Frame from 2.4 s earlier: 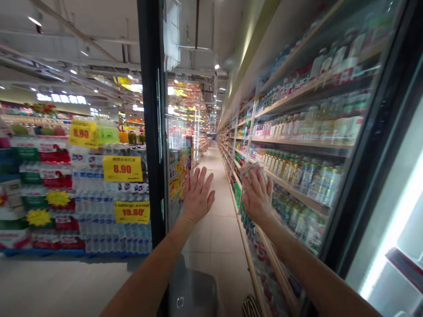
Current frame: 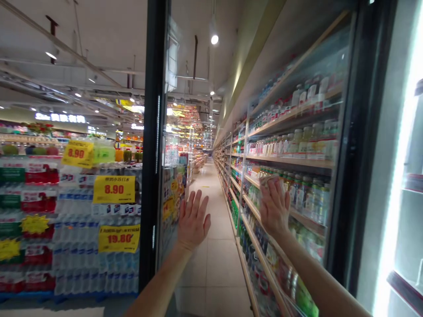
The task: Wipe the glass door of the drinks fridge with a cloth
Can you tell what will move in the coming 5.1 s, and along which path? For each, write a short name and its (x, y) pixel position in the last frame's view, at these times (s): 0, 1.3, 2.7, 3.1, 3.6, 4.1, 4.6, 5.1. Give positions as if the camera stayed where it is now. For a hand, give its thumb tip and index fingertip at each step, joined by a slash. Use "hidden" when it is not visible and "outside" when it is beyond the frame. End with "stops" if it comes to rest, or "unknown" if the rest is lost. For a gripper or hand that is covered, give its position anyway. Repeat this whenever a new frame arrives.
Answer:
small pale patterned cloth: (271, 187) (277, 182) (259, 170) (250, 174) (210, 168) (192, 175) (195, 169) (205, 171)
left hand: (207, 213)/(207, 196) (207, 212)/(208, 195) (208, 211)/(209, 195) (253, 187)/(255, 171) (213, 187)/(211, 169) (200, 189)/(196, 172) (208, 187)/(199, 166) (212, 186)/(209, 167)
right hand: (262, 200)/(262, 184) (269, 194)/(269, 177) (260, 180)/(265, 159) (277, 179)/(282, 159) stops

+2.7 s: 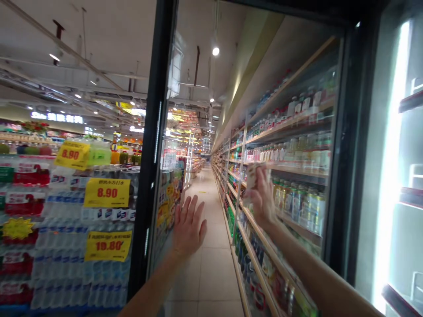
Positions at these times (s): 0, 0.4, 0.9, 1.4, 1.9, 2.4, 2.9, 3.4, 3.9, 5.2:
small pale patterned cloth: (255, 177) (247, 181) (207, 175) (189, 181) (192, 174) (202, 177) (223, 196) (193, 169) (204, 178) (206, 151)
left hand: (203, 218)/(205, 201) (249, 195)/(252, 178) (209, 193)/(208, 176) (196, 196)/(193, 177) (204, 193)/(196, 172) (208, 192)/(206, 173) (220, 207)/(222, 187) (203, 185)/(200, 166) (209, 196)/(209, 175) (214, 165)/(212, 147)
right hand: (256, 187)/(262, 166) (273, 187)/(278, 167) (272, 185)/(278, 168) (269, 185)/(277, 169) (271, 185)/(278, 169) (270, 186)/(277, 169) stops

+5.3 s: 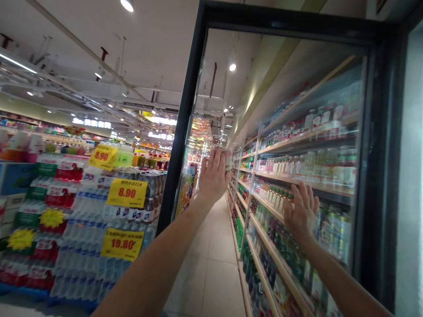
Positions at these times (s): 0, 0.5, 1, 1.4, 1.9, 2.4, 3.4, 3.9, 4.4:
small pale patterned cloth: (221, 160) (265, 199) (245, 171) (268, 191) (263, 203) (200, 199) (215, 199) (237, 210) (219, 187)
left hand: (232, 176)/(228, 158) (259, 203)/(268, 188) (254, 193)/(255, 175) (269, 209)/(276, 193) (258, 209)/(270, 197) (209, 220)/(207, 201) (225, 219)/(221, 199) (236, 220)/(242, 202) (226, 201)/(224, 181)
right hand: (287, 200)/(294, 185) (287, 200)/(293, 185) (287, 200)/(293, 185) (294, 205)/(300, 187) (296, 205)/(302, 187) (293, 203)/(294, 188) stops

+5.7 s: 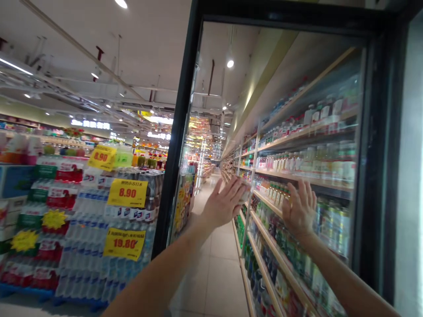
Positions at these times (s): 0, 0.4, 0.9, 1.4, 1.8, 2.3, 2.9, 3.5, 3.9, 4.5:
small pale patterned cloth: (240, 189) (233, 182) (213, 165) (231, 207) (208, 199) (209, 195) (204, 177) (217, 177) (209, 167) (230, 189)
left hand: (237, 197)/(241, 179) (232, 191)/(235, 172) (226, 182)/(222, 163) (226, 215)/(231, 195) (214, 212)/(214, 193) (214, 214)/(214, 195) (217, 202)/(214, 183) (223, 192)/(223, 175) (222, 185)/(219, 167) (231, 203)/(235, 184)

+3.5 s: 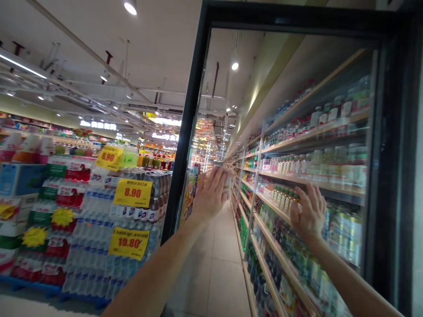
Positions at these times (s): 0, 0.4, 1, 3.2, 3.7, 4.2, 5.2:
small pale patterned cloth: (223, 179) (215, 169) (237, 191) (227, 187) (226, 188) (228, 188) (258, 179)
left hand: (229, 194)/(229, 177) (228, 187)/(226, 169) (237, 205)/(241, 187) (234, 201)/(232, 181) (233, 201)/(231, 182) (231, 202)/(231, 182) (225, 202)/(222, 185)

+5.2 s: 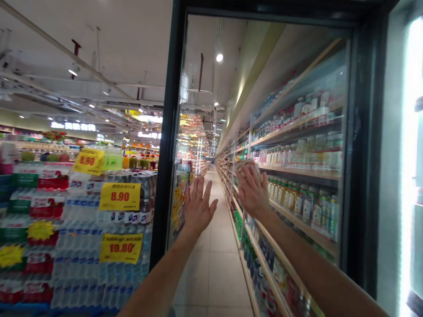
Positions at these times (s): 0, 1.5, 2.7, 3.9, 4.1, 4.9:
small pale patterned cloth: (246, 173) (250, 196) (278, 201) (273, 211) (311, 194) (328, 158)
left hand: (215, 198)/(211, 181) (215, 199)/(211, 182) (219, 202)/(210, 183) (218, 207)/(216, 190) (220, 214)/(219, 195) (205, 176)/(196, 158)
right hand: (244, 186)/(239, 170) (252, 210)/(249, 194) (265, 215)/(265, 198) (266, 224)/(264, 206) (297, 200)/(307, 186) (307, 160)/(316, 145)

